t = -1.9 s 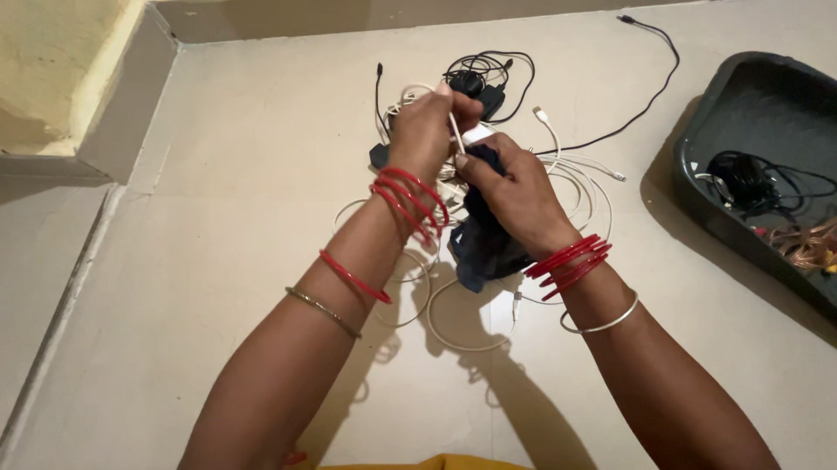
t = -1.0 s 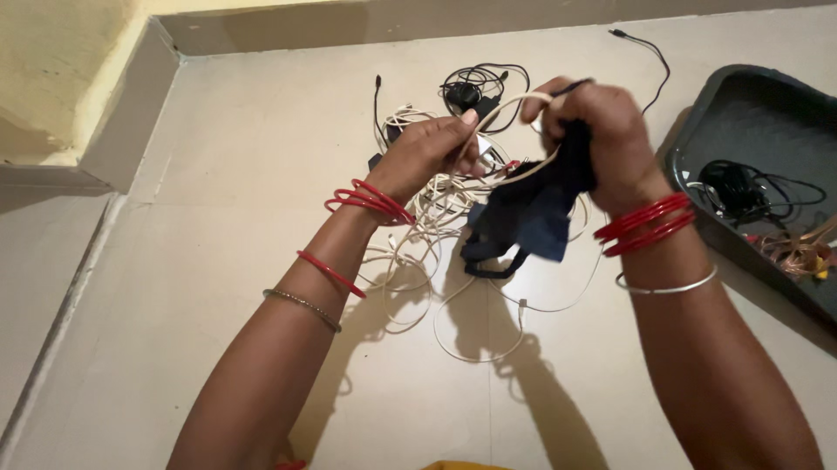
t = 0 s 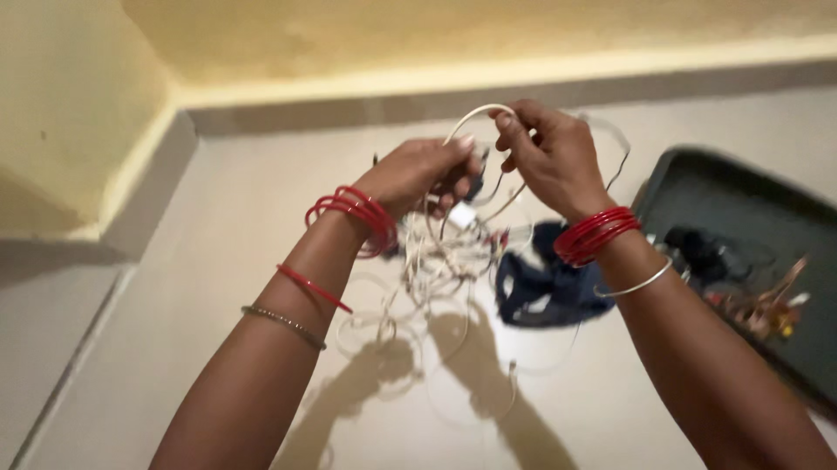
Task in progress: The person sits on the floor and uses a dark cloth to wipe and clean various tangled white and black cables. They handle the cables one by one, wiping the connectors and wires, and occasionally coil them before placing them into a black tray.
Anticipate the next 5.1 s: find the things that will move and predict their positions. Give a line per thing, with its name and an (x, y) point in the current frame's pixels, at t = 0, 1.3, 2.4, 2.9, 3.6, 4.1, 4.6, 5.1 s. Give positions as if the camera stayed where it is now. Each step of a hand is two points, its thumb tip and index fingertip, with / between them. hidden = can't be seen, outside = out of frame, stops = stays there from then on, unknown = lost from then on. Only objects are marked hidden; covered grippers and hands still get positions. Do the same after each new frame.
cream USB cable: (477, 111) outside outside outside (479, 48) outside outside (451, 81)
left hand: (467, 140)/(467, 175) outside outside/(494, 14) outside outside/(473, 20) outside outside outside/(445, 13)
right hand: (498, 119)/(489, 115) outside outside (493, 47)/(491, 60) (448, 53)/(448, 31) outside (474, 48)/(461, 57) (443, 97)/(440, 98)

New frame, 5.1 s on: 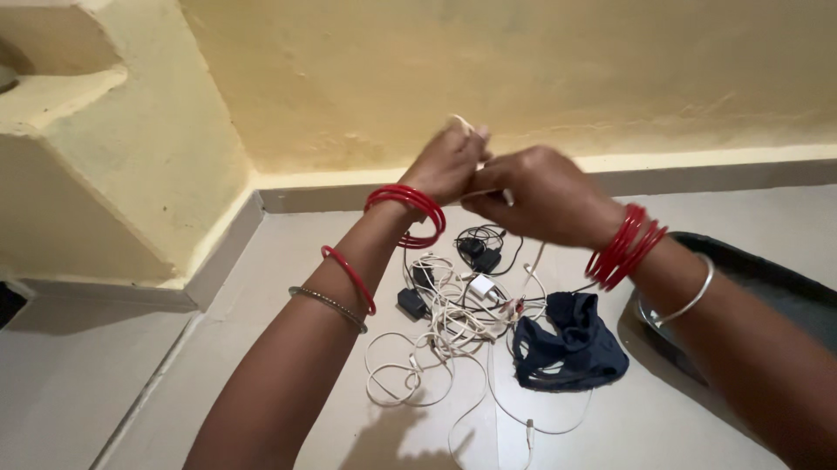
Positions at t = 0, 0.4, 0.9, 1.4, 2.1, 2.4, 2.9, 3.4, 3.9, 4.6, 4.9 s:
cream USB cable: (477, 192) (522, 159) (458, 135) (490, 148) (508, 166) (492, 171) (494, 175) (492, 179) (493, 183) (493, 190) (501, 188)
left hand: (486, 115)/(474, 140) (520, 133)/(517, 179) (416, 52)/(440, 72) (508, 153)/(491, 176) (492, 101)/(479, 147) (489, 108)/(473, 149) (489, 115)/(479, 161) (495, 114)/(482, 170) (509, 141)/(499, 170) (499, 151)/(496, 176) (491, 178)/(488, 197)
right hand: (470, 205)/(468, 205) (563, 135)/(555, 137) (488, 195)/(482, 192) (511, 203)/(508, 197) (523, 140)/(494, 144) (515, 160)/(491, 162) (500, 171)/(488, 181) (504, 176)/(491, 181) (518, 175)/(493, 163) (509, 178)/(506, 183) (519, 176)/(514, 184)

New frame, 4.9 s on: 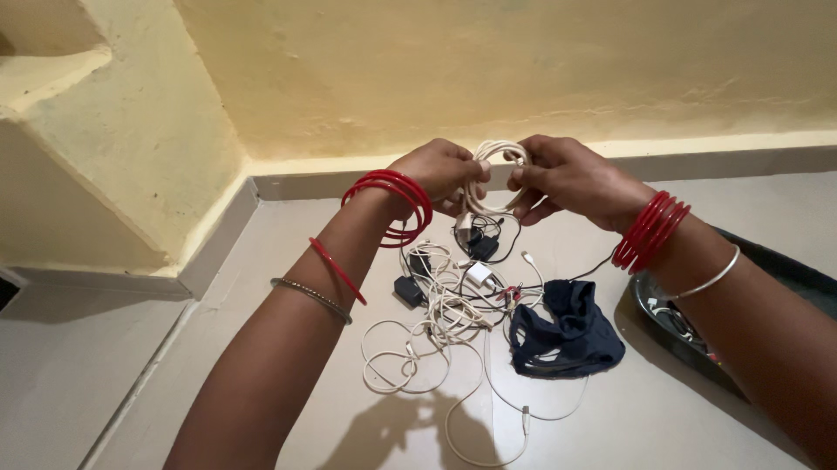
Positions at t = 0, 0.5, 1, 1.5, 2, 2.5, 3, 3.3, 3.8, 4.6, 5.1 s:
cream USB cable: (497, 176) (515, 173) (512, 164) (613, 169) (747, 252) (814, 355) (812, 374) (825, 371) (817, 353) (759, 340) (759, 340)
dark navy cloth: (566, 332) (566, 332) (566, 332) (566, 332) (566, 332) (566, 332) (566, 332) (566, 332) (566, 332) (604, 325) (573, 340)
left hand: (487, 166)/(484, 186) (486, 194)/(498, 176) (494, 182)/(491, 178) (579, 181)/(577, 180) (716, 259)/(703, 253) (792, 359)/(772, 344) (800, 379)/(774, 366) (810, 373)/(782, 361) (786, 311)/(781, 311) (486, 256)/(480, 258) (442, 286)/(439, 289)
right hand: (516, 164)/(511, 172) (528, 169)/(518, 174) (530, 164)/(519, 170) (616, 188)/(616, 182) (750, 269)/(753, 267) (814, 373)/(833, 359) (819, 384)/(833, 385) (835, 377)/outside (821, 338)/outside (609, 303)/(611, 300) (561, 303)/(567, 300)

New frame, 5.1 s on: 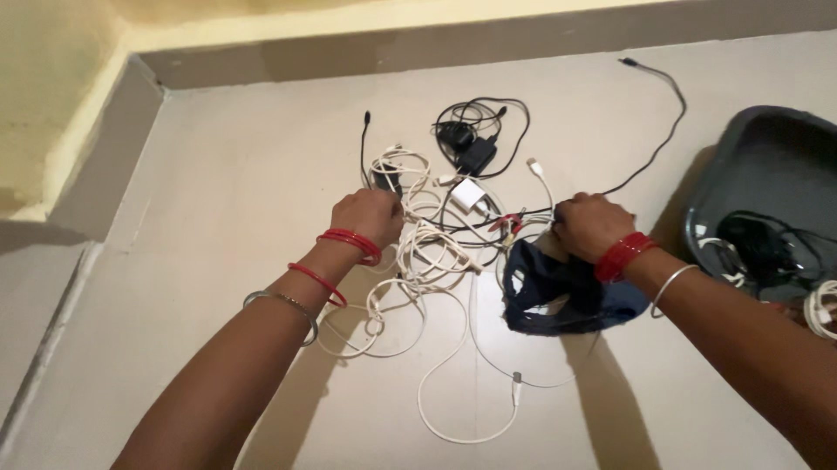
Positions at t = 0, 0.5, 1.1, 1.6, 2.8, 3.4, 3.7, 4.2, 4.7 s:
dark navy cloth: (569, 285) (586, 275) stops
thick white power cord: (434, 256) (432, 254) (480, 218) (460, 193) (461, 156) (506, 60) (680, 94) (558, 118) (442, 210)
left hand: (399, 212)/(396, 215) (433, 240)/(397, 229) (370, 244)/(351, 213) (414, 197)/(419, 185) (435, 149)/(435, 137) (366, 143)/(352, 147) (321, 140)/(334, 159) (546, 221)/(535, 147) (452, 150)/(462, 164)
right hand: (558, 228)/(566, 221) (486, 255)/(491, 238) (528, 186)/(528, 188) (544, 133)/(531, 152) (483, 188)/(489, 202) (647, 30)/(651, 62) (761, 27)/(737, 44) (629, 70)/(621, 85) (601, 187)/(603, 184)

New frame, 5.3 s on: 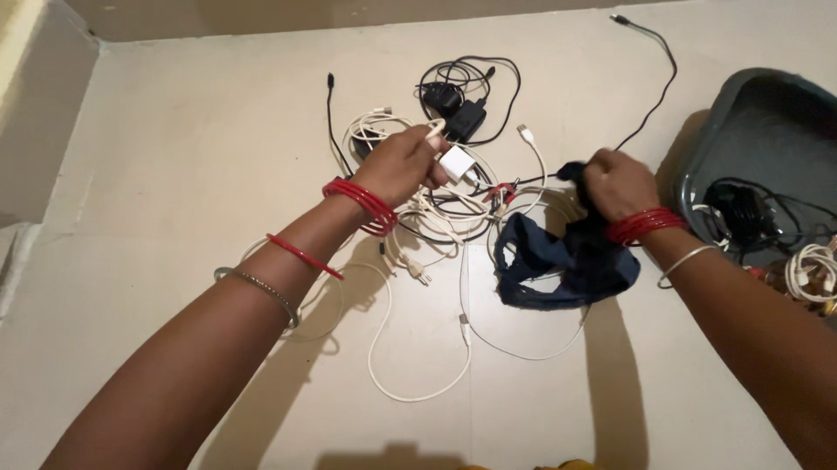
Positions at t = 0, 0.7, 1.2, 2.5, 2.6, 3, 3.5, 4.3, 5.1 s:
dark navy cloth: (569, 251) hidden (527, 287) (511, 222) (530, 211) hidden hidden hidden hidden
thick white power cord: (432, 189) (430, 196) (431, 48) (466, 58) (456, 33) (474, 60) outside outside (444, 151)
left hand: (436, 139)/(443, 155) outside outside/(506, 0) (482, 21)/(492, 49) (471, 10)/(478, 35) outside unknown
right hand: (591, 164)/(592, 167) (510, 52)/(488, 64) (505, 10)/(496, 48) outside/(502, 56) outside/(511, 42) outside unknown

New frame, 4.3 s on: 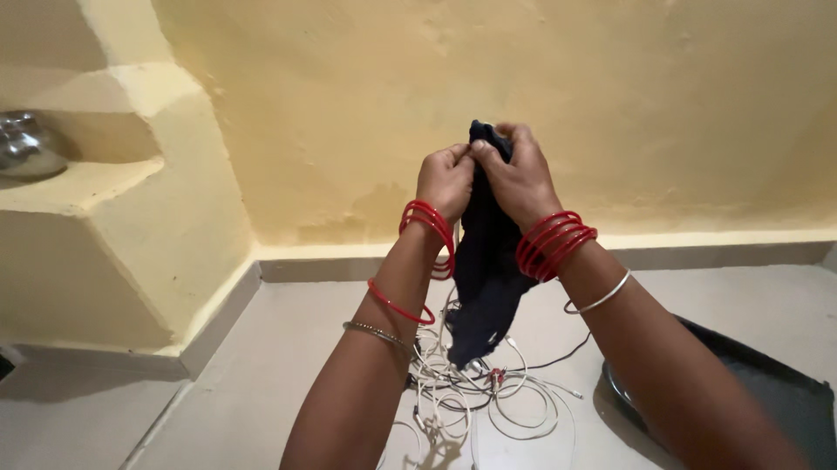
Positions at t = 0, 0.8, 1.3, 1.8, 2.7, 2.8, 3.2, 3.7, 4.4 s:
dark navy cloth: (487, 248) (488, 299) (496, 307) (494, 300) (484, 331) (486, 324) (493, 328) (489, 317) (493, 310)
thick white power cord: (455, 274) (451, 351) (455, 300) (457, 320) (454, 354) (455, 353) (455, 353) (456, 349) (450, 347)
left hand: (473, 150)/(489, 148) (484, 212)/(484, 217) (476, 226)/(483, 231) (483, 234)/(487, 237) (487, 250)/(487, 261) (485, 247)/(486, 256) (494, 255)/(495, 259) (485, 250)/(489, 255) (472, 237)/(483, 259)
right hand: (478, 139)/(481, 134) (491, 191)/(483, 211) (526, 209)/(502, 219) (502, 219)/(490, 214) (491, 220)/(479, 238) (491, 223)/(478, 238) (511, 224)/(490, 243) (494, 230)/(482, 239) (481, 226)/(482, 243)

